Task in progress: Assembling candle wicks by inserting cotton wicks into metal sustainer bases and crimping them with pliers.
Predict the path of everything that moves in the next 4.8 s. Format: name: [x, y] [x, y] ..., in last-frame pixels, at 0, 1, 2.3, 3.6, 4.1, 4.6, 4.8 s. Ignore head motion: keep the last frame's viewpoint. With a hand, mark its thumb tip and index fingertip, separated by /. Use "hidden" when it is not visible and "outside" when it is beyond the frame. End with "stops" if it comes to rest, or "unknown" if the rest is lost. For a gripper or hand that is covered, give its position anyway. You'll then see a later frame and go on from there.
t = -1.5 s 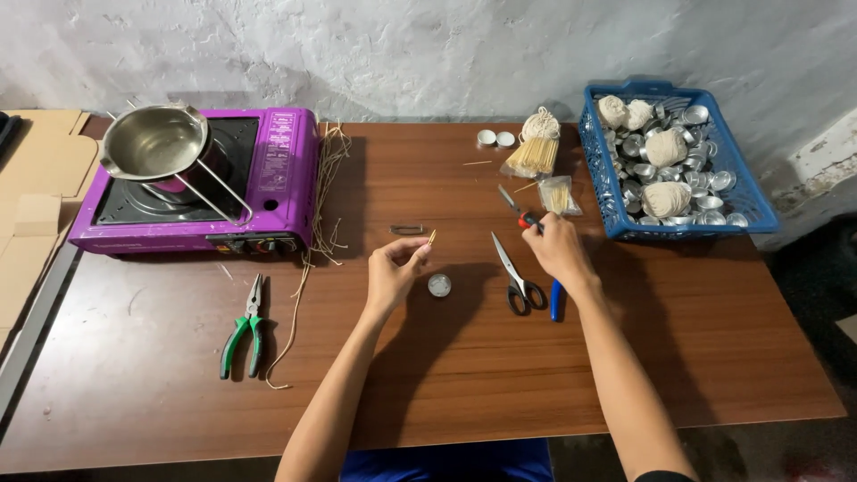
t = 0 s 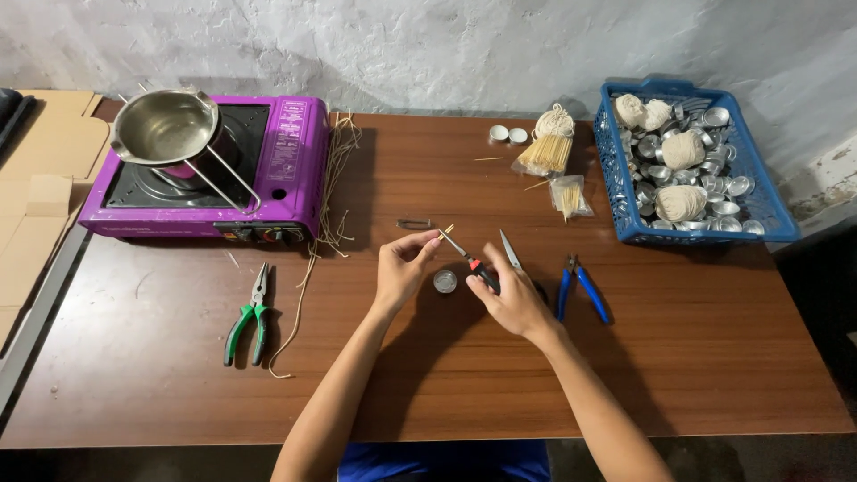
right hand: [472, 278]/[485, 251] [480, 265]/[488, 293] [466, 276]/[473, 287] [470, 278]/[484, 286] [466, 278]/[481, 287] [462, 273]/[477, 274] [468, 279]/[483, 282]

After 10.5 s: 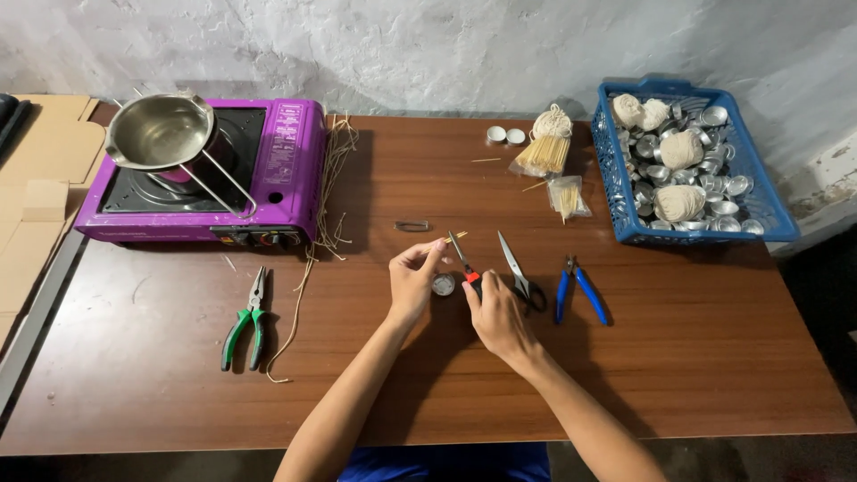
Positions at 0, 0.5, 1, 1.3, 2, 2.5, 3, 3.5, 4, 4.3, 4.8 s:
red and black needle-nose pliers: [471, 274] [472, 276] [471, 276] [470, 276] [469, 276] [470, 275] [471, 272] [512, 231] [522, 219] stops
wooden toothpick wick holder: [453, 238] [452, 240] [452, 240] [452, 239] [452, 239] [453, 241] [448, 239] [414, 223] [420, 231] [434, 239] [455, 262]
left hand: [446, 243]/[448, 239] [446, 245]/[449, 239] [446, 245]/[448, 241] [445, 245]/[445, 240] [444, 244]/[445, 240] [445, 244]/[445, 241] [441, 243]/[441, 239] [404, 226]/[407, 220] [413, 232]/[410, 226] [429, 239]/[420, 228] [450, 264]/[444, 245]
right hand: [463, 286]/[478, 289] [464, 286]/[479, 291] [463, 286]/[479, 289] [464, 285]/[481, 288] [463, 286]/[479, 289] [464, 286]/[480, 288] [461, 275]/[480, 276] [512, 233]/[529, 244] [521, 228]/[537, 229] [502, 236]/[509, 228] [464, 264]/[463, 257]

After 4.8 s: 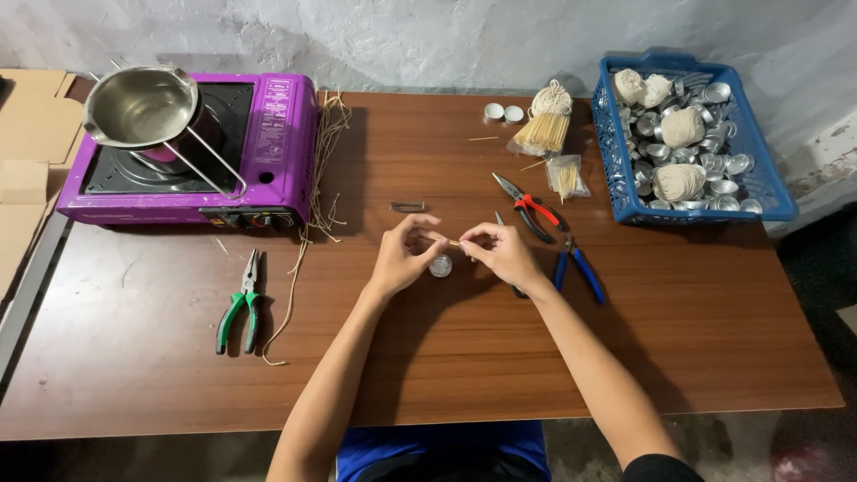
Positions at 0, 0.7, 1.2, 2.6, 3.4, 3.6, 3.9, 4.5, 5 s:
black-handled scissors: [513, 257] [513, 257] [513, 257] [513, 257] [513, 257] [513, 257] [513, 257] [518, 258] [537, 226]
long cotton wick string: [297, 272] [297, 272] hidden [303, 262] [430, 181] [428, 188] [428, 195] [415, 170] [411, 169]
left hand: [447, 245]/[440, 225] [437, 240]/[426, 224] [337, 232]/[342, 227] [215, 346]/[229, 340] [410, 178]/[410, 176] [405, 184]/[403, 182] [416, 178]/[414, 173] [484, 185]/[484, 184] [475, 184]/[465, 184]
right hand: [461, 245]/[460, 238] [458, 245]/[459, 239] [470, 245]/[469, 238] [528, 245]/[535, 241] [506, 191]/[507, 188] [501, 198]/[503, 194] [512, 229]/[519, 223] [517, 282]/[524, 267] [532, 261]/[531, 236]

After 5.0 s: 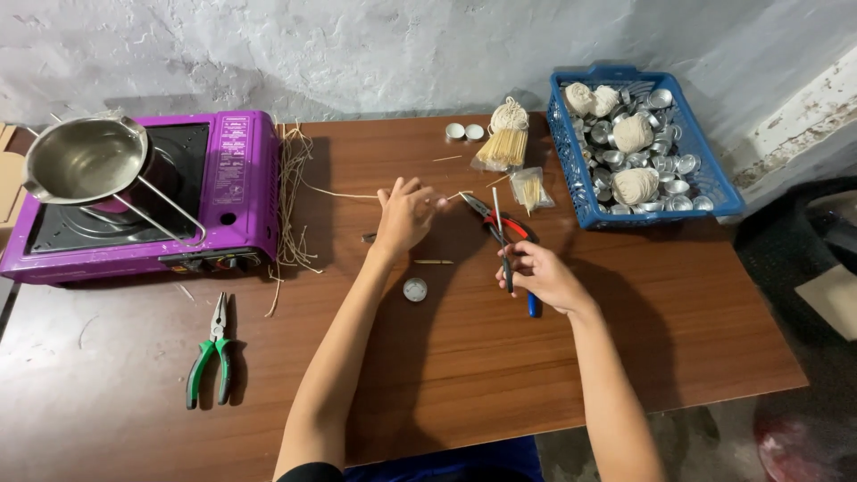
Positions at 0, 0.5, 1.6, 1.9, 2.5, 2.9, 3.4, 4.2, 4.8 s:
black-handled scissors: [503, 246] [489, 247] [477, 251] [474, 257] [489, 263] [488, 265] stops
long cotton wick string: [378, 197] [381, 199] [384, 201] [383, 200] [375, 195] [399, 199] [402, 200] [371, 203] [371, 203]
short cotton wick piece: hidden hidden hidden hidden [459, 207] [459, 207] [459, 207] [454, 208] [402, 240]
left hand: [441, 207]/[432, 208] [452, 211]/[447, 213] [456, 225]/[457, 221] [451, 225]/[454, 222] [446, 197]/[449, 185] [393, 206]/[391, 183] [399, 199]/[393, 195] [394, 247]/[388, 238] [406, 245]/[406, 243]
right hand: [504, 279]/[501, 254] [482, 258]/[476, 253] [469, 265]/[471, 264] [473, 272]/[475, 272] [500, 286]/[503, 262] [507, 286]/[504, 261] [501, 286]/[502, 264] [454, 210]/[460, 214] [409, 246]/[408, 241]

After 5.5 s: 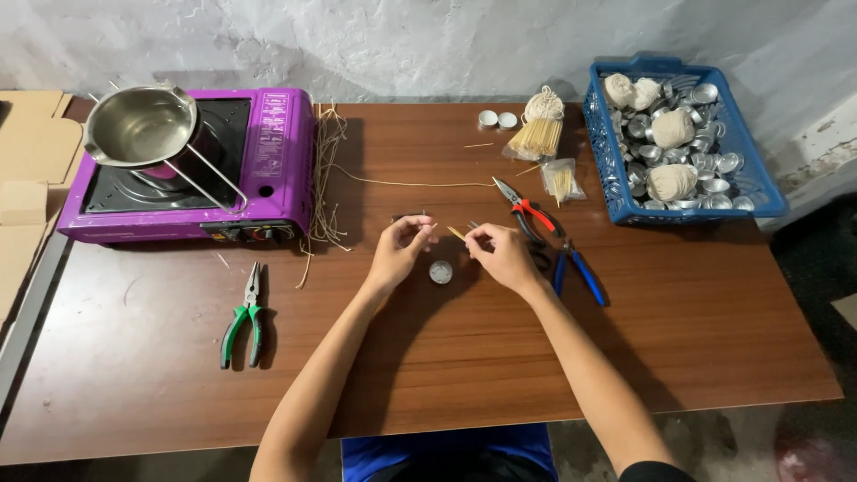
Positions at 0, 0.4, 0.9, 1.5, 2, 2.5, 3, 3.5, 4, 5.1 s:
short cotton wick piece: [426, 218] [442, 233] [445, 234] [447, 242] [452, 247] [451, 252] [452, 251] [450, 251] [454, 255] [457, 249]
left hand: [429, 227]/[431, 220] [443, 236]/[439, 226] [443, 236]/[433, 227] [450, 244]/[440, 225] [457, 253]/[452, 236] [456, 246]/[450, 241] stops
right hand: [469, 241]/[467, 241] [465, 250]/[465, 247] [459, 251]/[459, 247] [459, 247]/[454, 242] [462, 246]/[457, 241] [459, 247]/[453, 245] [465, 248]/[455, 244] [461, 251]/[451, 247] [465, 256]/[459, 248] [464, 245]/[458, 241]

